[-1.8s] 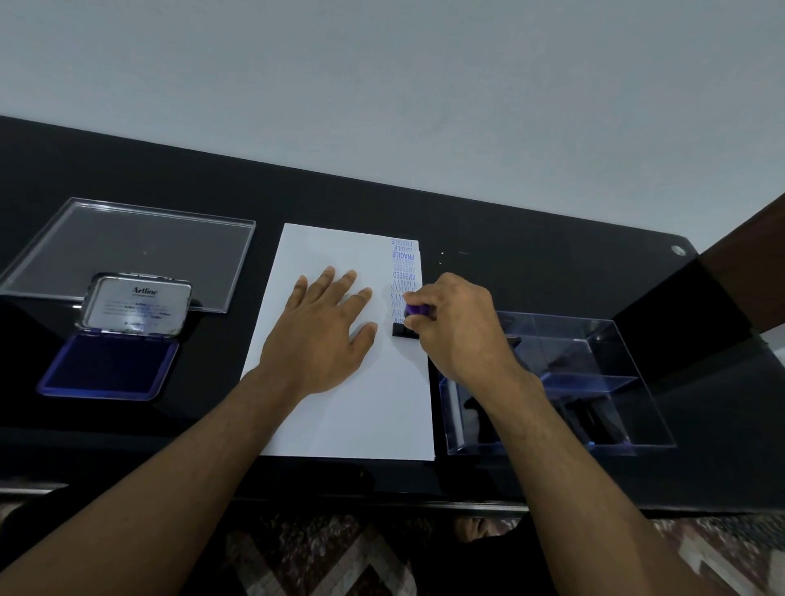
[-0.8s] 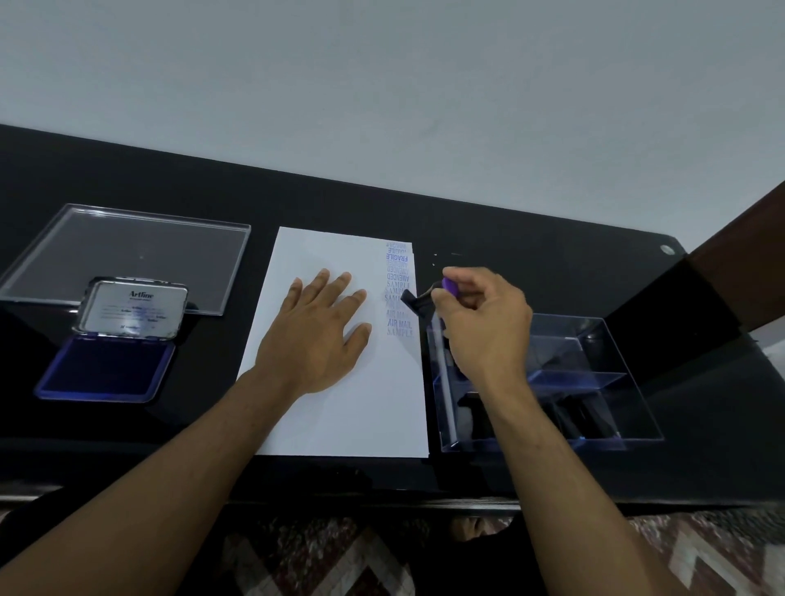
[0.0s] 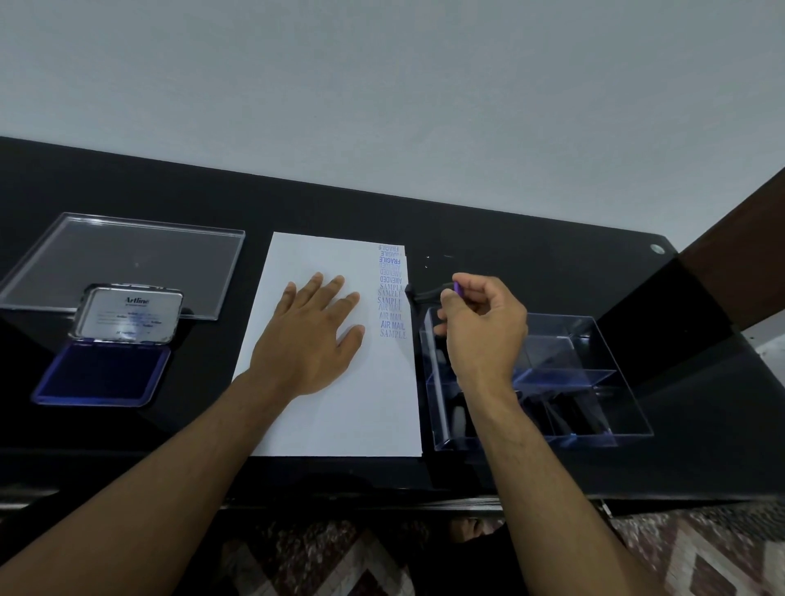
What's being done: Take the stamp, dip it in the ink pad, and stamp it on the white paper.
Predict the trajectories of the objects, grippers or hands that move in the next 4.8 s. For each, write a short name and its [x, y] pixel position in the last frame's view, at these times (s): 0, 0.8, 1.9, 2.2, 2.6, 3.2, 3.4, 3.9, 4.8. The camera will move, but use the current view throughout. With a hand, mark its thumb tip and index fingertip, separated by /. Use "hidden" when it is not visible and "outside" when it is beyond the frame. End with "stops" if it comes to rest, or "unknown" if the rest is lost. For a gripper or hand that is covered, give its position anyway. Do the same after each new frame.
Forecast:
black stamp with purple knob: [432, 294] [421, 296] [73, 352] [62, 353] [78, 358] [72, 362] [70, 358] [72, 358] [87, 343]
left hand: [361, 324]/[355, 292] [360, 321]/[354, 282] [15, 399]/[7, 353] [18, 406]/[18, 360] [24, 405]/[21, 362] [23, 404]/[20, 361] [23, 404]/[20, 361] [25, 403]/[22, 360] [27, 392]/[21, 342]
right hand: [449, 291]/[453, 277] [437, 294]/[442, 278] [66, 346]/[57, 321] [52, 345]/[44, 321] [65, 353]/[64, 323] [56, 357]/[61, 328] [54, 350]/[58, 326] [56, 352]/[61, 324] [78, 337]/[76, 301]

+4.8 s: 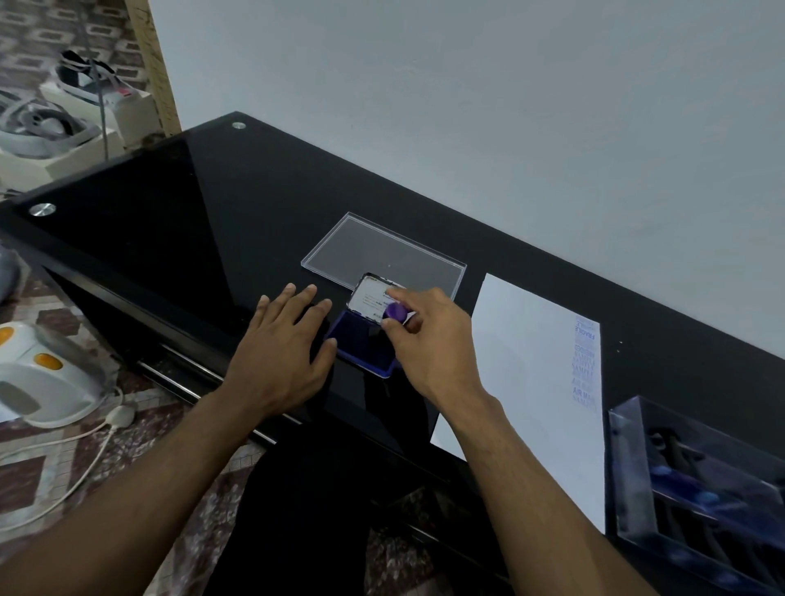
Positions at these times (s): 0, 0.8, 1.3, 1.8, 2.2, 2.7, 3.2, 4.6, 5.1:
black stamp with purple knob: [388, 321] [602, 398] [625, 404] [613, 403] [606, 402] [603, 403] [602, 404] [604, 405] [646, 400]
left hand: [333, 338]/[325, 299] [538, 390]/[533, 350] [559, 394]/[551, 359] [555, 397]/[546, 362] stops
right hand: [387, 315]/[390, 288] [608, 390]/[609, 370] [629, 396]/[631, 377] [615, 393]/[618, 375] [608, 390]/[615, 372] [604, 392]/[609, 373] [602, 396]/[610, 377] [603, 397]/[609, 382] [670, 400]/[675, 391]

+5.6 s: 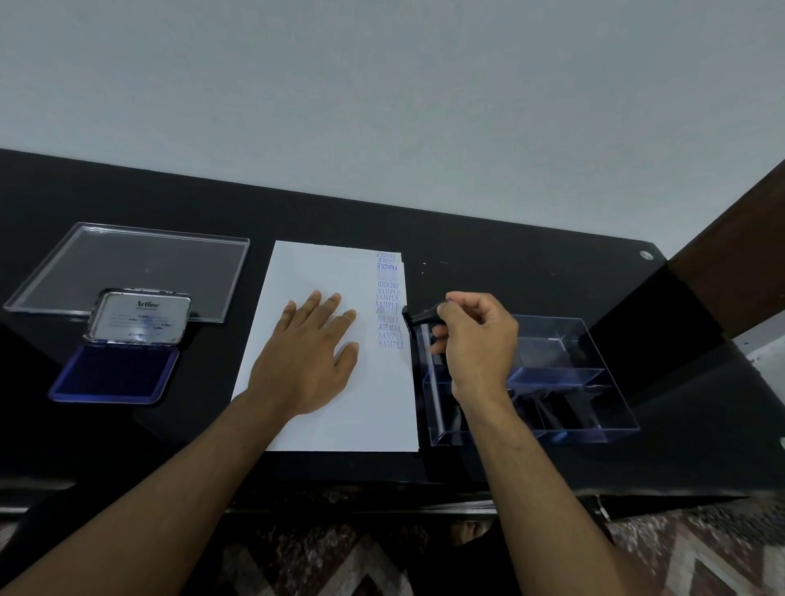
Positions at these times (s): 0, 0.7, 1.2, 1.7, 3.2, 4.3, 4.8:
black stamp with purple knob: [424, 316] [400, 314] [252, 323] [105, 346] [80, 357] [114, 340] [265, 335]
left hand: [353, 341]/[351, 311] [343, 337]/[339, 300] [187, 357]/[182, 313] [36, 404]/[30, 360] [35, 403]/[28, 365] [55, 388]/[31, 344] [218, 356]/[203, 310]
right hand: [447, 309]/[447, 299] [419, 302]/[420, 292] [270, 303]/[265, 291] [101, 341]/[93, 317] [71, 351]/[69, 326] [106, 334]/[105, 301] [265, 327]/[269, 302]

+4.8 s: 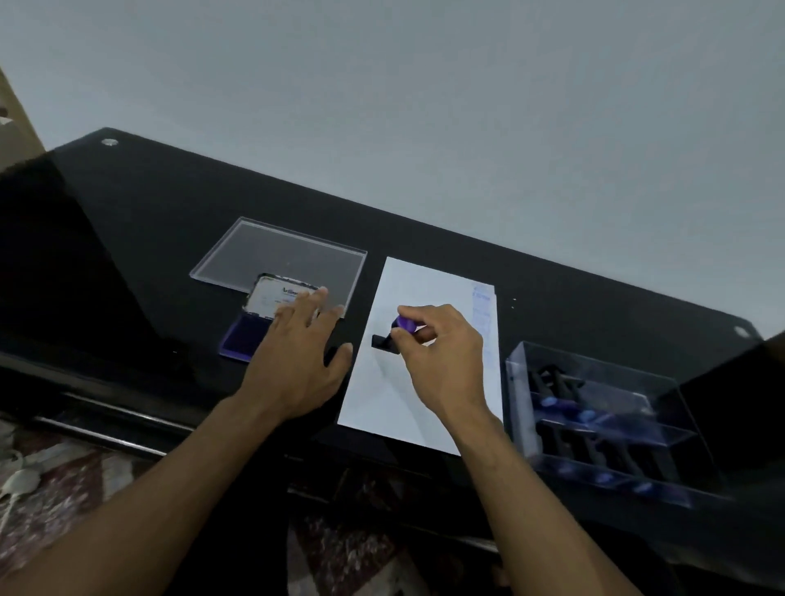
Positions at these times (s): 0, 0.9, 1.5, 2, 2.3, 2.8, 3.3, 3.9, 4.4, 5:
black stamp with purple knob: [395, 334] [509, 354] [495, 360] [491, 364] stops
left hand: [348, 345]/[340, 304] [464, 365]/[455, 329] [456, 368]/[451, 337] stops
right hand: [397, 328]/[402, 307] [511, 346]/[519, 329] [498, 349]/[503, 333] [491, 351]/[497, 335] [489, 352]/[491, 341] [493, 350]/[490, 346] [493, 351]/[490, 349] [492, 353]/[490, 349] [493, 351]/[489, 350] [492, 352]/[491, 341]

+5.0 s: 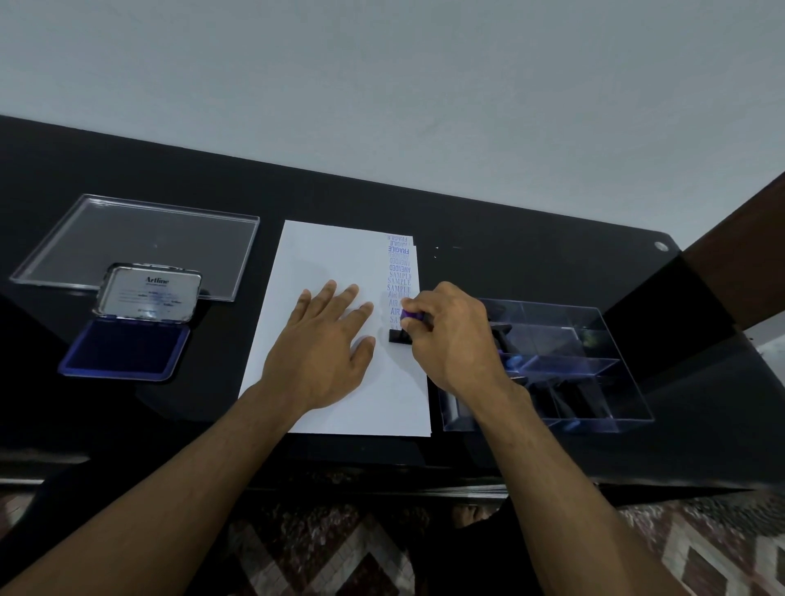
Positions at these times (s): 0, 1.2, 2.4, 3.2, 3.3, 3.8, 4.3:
black stamp with purple knob: [405, 327] [438, 308] [597, 365] hidden hidden hidden [599, 398]
left hand: [371, 335]/[368, 302] [370, 336]/[368, 303] [548, 365]/[545, 325] [551, 383]/[549, 347] [551, 383]/[548, 346] [513, 351]/[506, 320] [473, 335]/[466, 303]
right hand: [407, 313]/[406, 300] [459, 301]/[458, 288] [631, 364]/[641, 357] [607, 394]/[604, 387] [605, 395]/[606, 388] [564, 372]/[565, 362] [506, 346]/[500, 339]

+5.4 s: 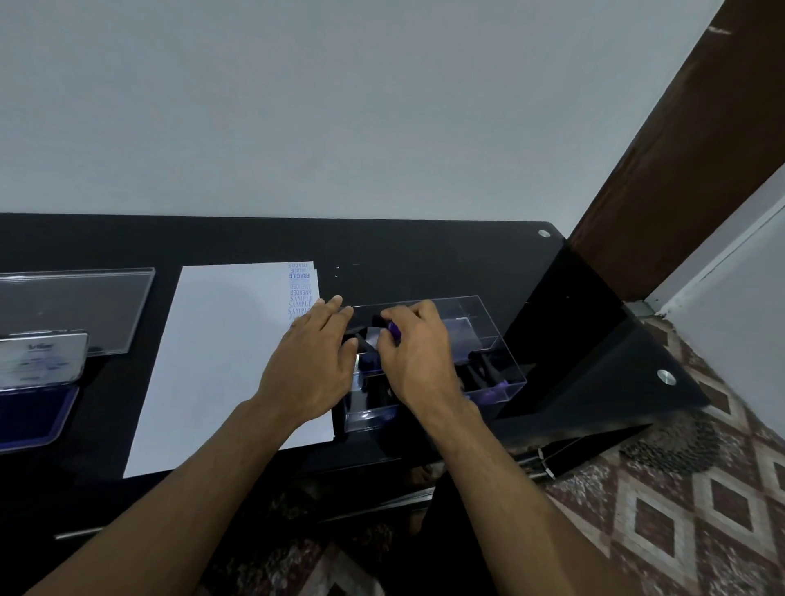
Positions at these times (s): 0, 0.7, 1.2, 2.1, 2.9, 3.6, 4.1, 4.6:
black stamp with purple knob: [386, 326] outside outside outside outside outside outside outside
left hand: [353, 338]/[347, 306] [72, 396]/[65, 363] outside outside outside outside outside [159, 377]/[151, 337]
right hand: [385, 329]/[384, 312] [143, 354]/[138, 334] outside outside outside outside [13, 383]/[11, 356] [196, 345]/[195, 322]

